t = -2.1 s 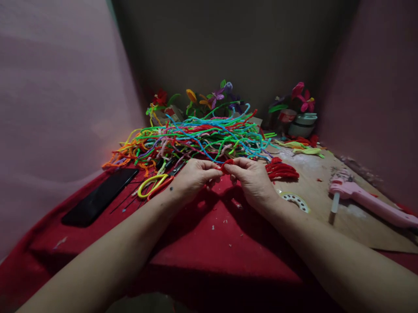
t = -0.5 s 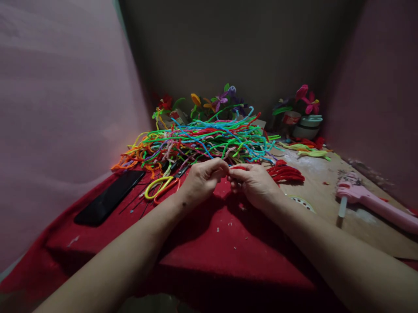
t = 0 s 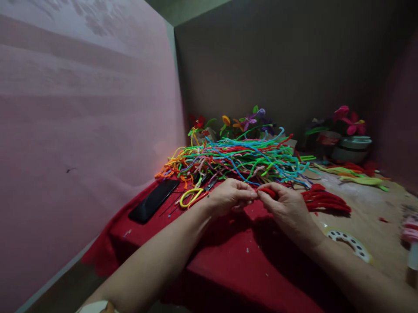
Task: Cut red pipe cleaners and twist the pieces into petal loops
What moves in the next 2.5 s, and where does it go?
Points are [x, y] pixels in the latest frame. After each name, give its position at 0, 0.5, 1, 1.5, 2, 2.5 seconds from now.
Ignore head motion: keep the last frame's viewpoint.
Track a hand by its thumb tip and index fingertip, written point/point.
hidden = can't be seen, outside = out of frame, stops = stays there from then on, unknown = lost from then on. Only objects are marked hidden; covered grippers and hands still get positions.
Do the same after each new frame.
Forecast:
right hand: [259, 193]/[257, 196] [262, 196]/[264, 196] [262, 192]/[259, 194] [263, 188]/[263, 192] [261, 183]/[258, 192] [260, 188]/[256, 189]

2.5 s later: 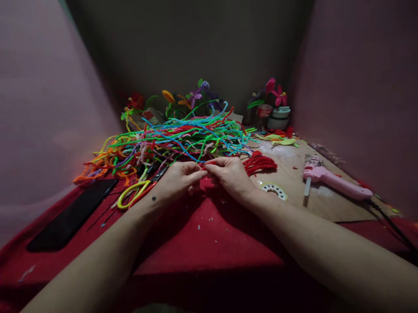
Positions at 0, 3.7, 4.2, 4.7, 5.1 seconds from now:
left hand: [207, 173]/[201, 182] [257, 229]/[254, 237] [332, 287]/[342, 253] [240, 223]/[238, 222] [168, 133]/[171, 135]
right hand: [206, 166]/[203, 168] [258, 146]/[255, 151] [173, 197]/[171, 198] unknown

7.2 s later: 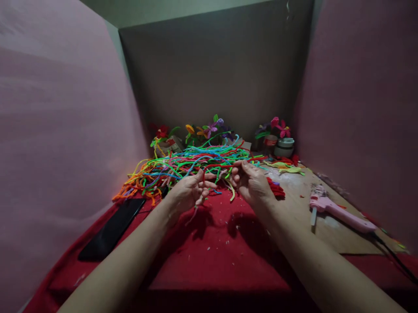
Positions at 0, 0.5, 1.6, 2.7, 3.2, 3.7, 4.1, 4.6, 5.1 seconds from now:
red pipe cleaner: [234, 165] [232, 178] [210, 192] [216, 183] [216, 186] [207, 183] [204, 180] [205, 179] [215, 176]
left hand: [206, 172]/[212, 179] [208, 188]/[208, 193] [207, 179]/[212, 177] [203, 179]/[206, 170] [212, 186]/[215, 188] [209, 180]/[212, 181] [211, 180]/[212, 183] [211, 182]/[211, 180] [210, 181]/[205, 171]
right hand: [241, 161]/[239, 164] [238, 166]/[235, 171] [218, 193]/[212, 196] [214, 197]/[214, 199] [215, 194]/[216, 202] [213, 194]/[215, 192] [215, 193]/[218, 197] [211, 200]/[215, 198] [215, 195]/[218, 196]

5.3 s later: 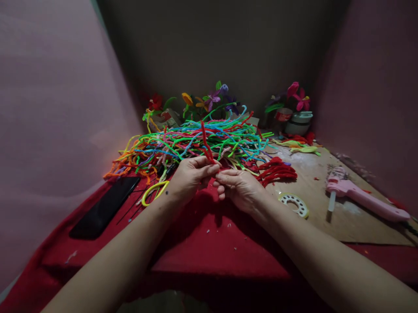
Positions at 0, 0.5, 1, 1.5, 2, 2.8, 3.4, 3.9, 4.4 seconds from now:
red pipe cleaner: [209, 153] [216, 158] [205, 159] [205, 157] [205, 155] [211, 156] [210, 160] [210, 160] [224, 169]
left hand: [219, 168]/[218, 167] [221, 175]/[222, 171] [216, 167]/[215, 164] [218, 165]/[213, 171] [219, 166]/[212, 172] [218, 167]/[209, 173] [218, 171]/[211, 173] [221, 170]/[214, 176] [214, 177]/[219, 177]

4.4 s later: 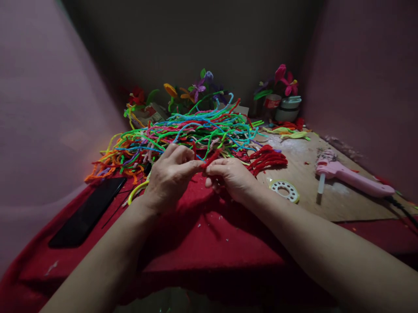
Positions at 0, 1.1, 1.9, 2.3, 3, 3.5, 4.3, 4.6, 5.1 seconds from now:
red pipe cleaner: [210, 160] [202, 160] [193, 153] [194, 157] [192, 164] [197, 169] [198, 173] stops
left hand: [201, 169]/[206, 169] [201, 170]/[199, 174] [193, 159]/[191, 166] [197, 165]/[194, 172] [196, 174]/[191, 181] [197, 184]/[191, 187] [196, 177]/[193, 182] [196, 175]/[196, 176] [201, 170]/[200, 173]
right hand: [208, 173]/[208, 176] [203, 171]/[206, 181] [204, 161]/[201, 166] [202, 163]/[202, 169] [201, 169]/[202, 174] [201, 168]/[206, 160] [201, 175]/[203, 186] [199, 180]/[204, 191] [200, 175]/[200, 185]

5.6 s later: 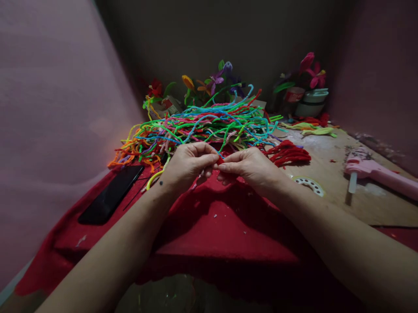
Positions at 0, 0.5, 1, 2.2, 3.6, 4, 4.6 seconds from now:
red pipe cleaner: [219, 162] [221, 164] [222, 164] [233, 152] [229, 151] [229, 153] [230, 150]
left hand: [221, 158]/[218, 161] [221, 160]/[221, 164] [221, 163]/[222, 164] [233, 166]/[229, 174] [226, 162]/[222, 163] [227, 163]/[224, 167] [227, 157]/[224, 151]
right hand: [216, 168]/[216, 173] [220, 174]/[221, 179] [220, 173]/[220, 178] [228, 153]/[233, 151] [228, 153]/[228, 153] [226, 157]/[223, 154] [234, 145]/[236, 148]

